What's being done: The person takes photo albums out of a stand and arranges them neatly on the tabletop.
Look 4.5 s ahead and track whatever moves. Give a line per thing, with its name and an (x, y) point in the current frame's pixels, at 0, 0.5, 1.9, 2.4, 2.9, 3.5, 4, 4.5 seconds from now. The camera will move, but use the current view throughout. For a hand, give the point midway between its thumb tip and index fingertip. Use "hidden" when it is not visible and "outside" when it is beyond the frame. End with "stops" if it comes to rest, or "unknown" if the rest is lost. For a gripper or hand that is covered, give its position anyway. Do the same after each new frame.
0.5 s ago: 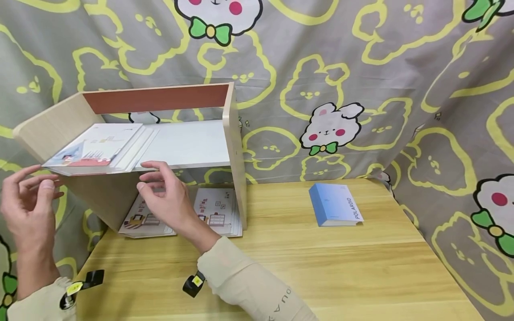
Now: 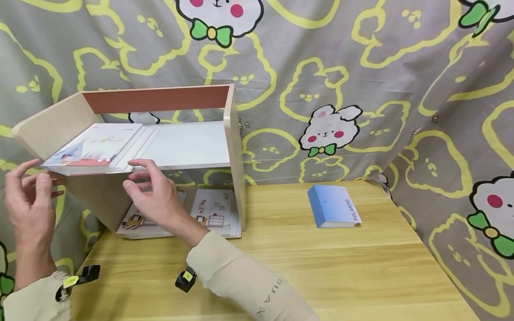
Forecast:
stack of white photo albums with blue tent cover: (98, 146) (101, 146) (101, 148) (102, 148) (103, 148) (101, 153) (104, 163) (112, 164)
left hand: (36, 168) (43, 164) (49, 166) (50, 167) (54, 176) (65, 182) (76, 191) (84, 190)
right hand: (124, 172) (122, 170) (126, 170) (127, 166) (132, 174) (138, 178) (140, 180) (148, 180)

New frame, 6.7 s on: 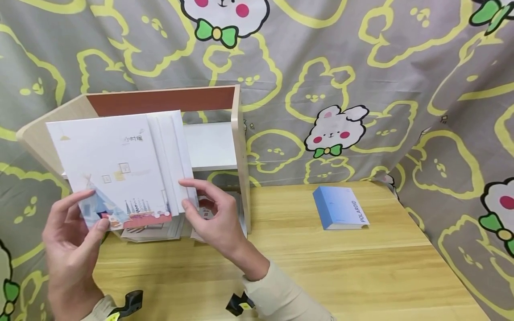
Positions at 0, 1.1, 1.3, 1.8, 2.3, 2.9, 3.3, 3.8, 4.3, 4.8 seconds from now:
stack of white photo albums with blue tent cover: (125, 171) (162, 167) (167, 169) (190, 168) (208, 167) (226, 167) (240, 167) (252, 166) (264, 164) (277, 160)
right hand: (181, 194) (213, 189) (219, 191) (238, 191) (254, 191) (270, 191) (282, 193) (294, 192) (306, 189) (317, 185)

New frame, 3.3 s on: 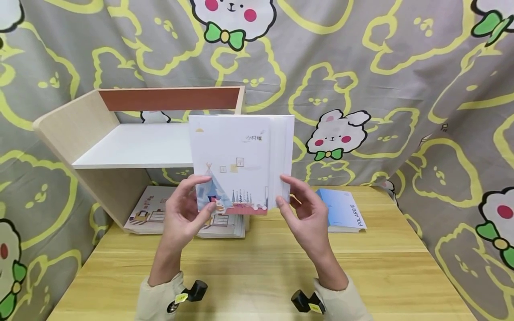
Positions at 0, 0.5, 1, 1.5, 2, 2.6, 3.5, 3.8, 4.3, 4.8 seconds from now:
stack of white photo albums with blue tent cover: (242, 164) (253, 164) (265, 163) (277, 159) (288, 158) stops
left hand: (211, 193) (222, 191) (235, 190) (246, 186) (256, 183) (260, 183) stops
right hand: (281, 190) (293, 191) (304, 188) (315, 185) (326, 182) (330, 181) (329, 181) stops

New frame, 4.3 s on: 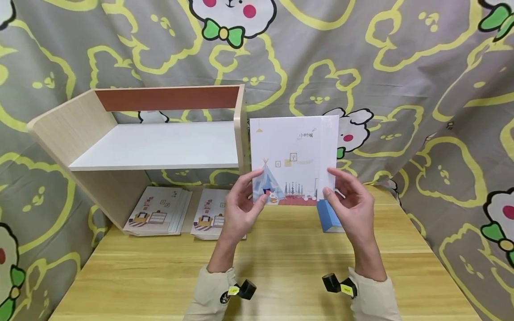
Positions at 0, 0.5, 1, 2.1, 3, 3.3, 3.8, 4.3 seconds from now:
stack of white photo albums with blue tent cover: (293, 160) (292, 161) (292, 162) (291, 165) (292, 167) (292, 169) (292, 172) (292, 175)
right hand: (330, 181) (328, 181) (327, 181) (324, 182) (323, 184) (322, 184) stops

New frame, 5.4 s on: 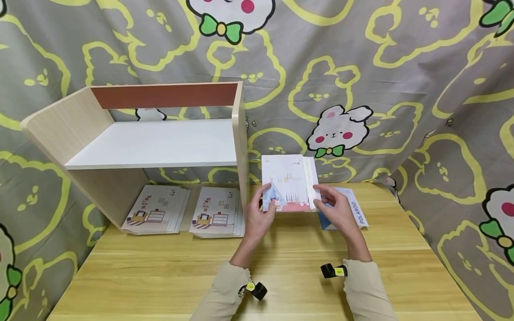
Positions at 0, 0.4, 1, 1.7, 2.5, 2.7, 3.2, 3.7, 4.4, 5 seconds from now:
stack of white photo albums with blue tent cover: (290, 183) (289, 187) (288, 193) (288, 199) (288, 203) stops
left hand: (273, 194) (273, 197) (273, 200) (273, 204) (273, 207) stops
right hand: (316, 194) (314, 198) (313, 202) (311, 207) (310, 211) (310, 212) (310, 213) (310, 216) stops

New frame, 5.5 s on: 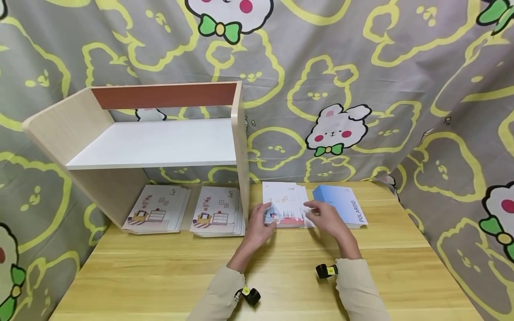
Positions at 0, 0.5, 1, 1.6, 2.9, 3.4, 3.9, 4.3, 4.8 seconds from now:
left hand: (273, 214) (273, 221) (266, 230) (252, 229) (231, 219) (218, 215) (208, 213) (202, 212) (196, 214)
right hand: (306, 210) (303, 207) (298, 207) (291, 210) (279, 214) (274, 216) (267, 220) (263, 222) (258, 226)

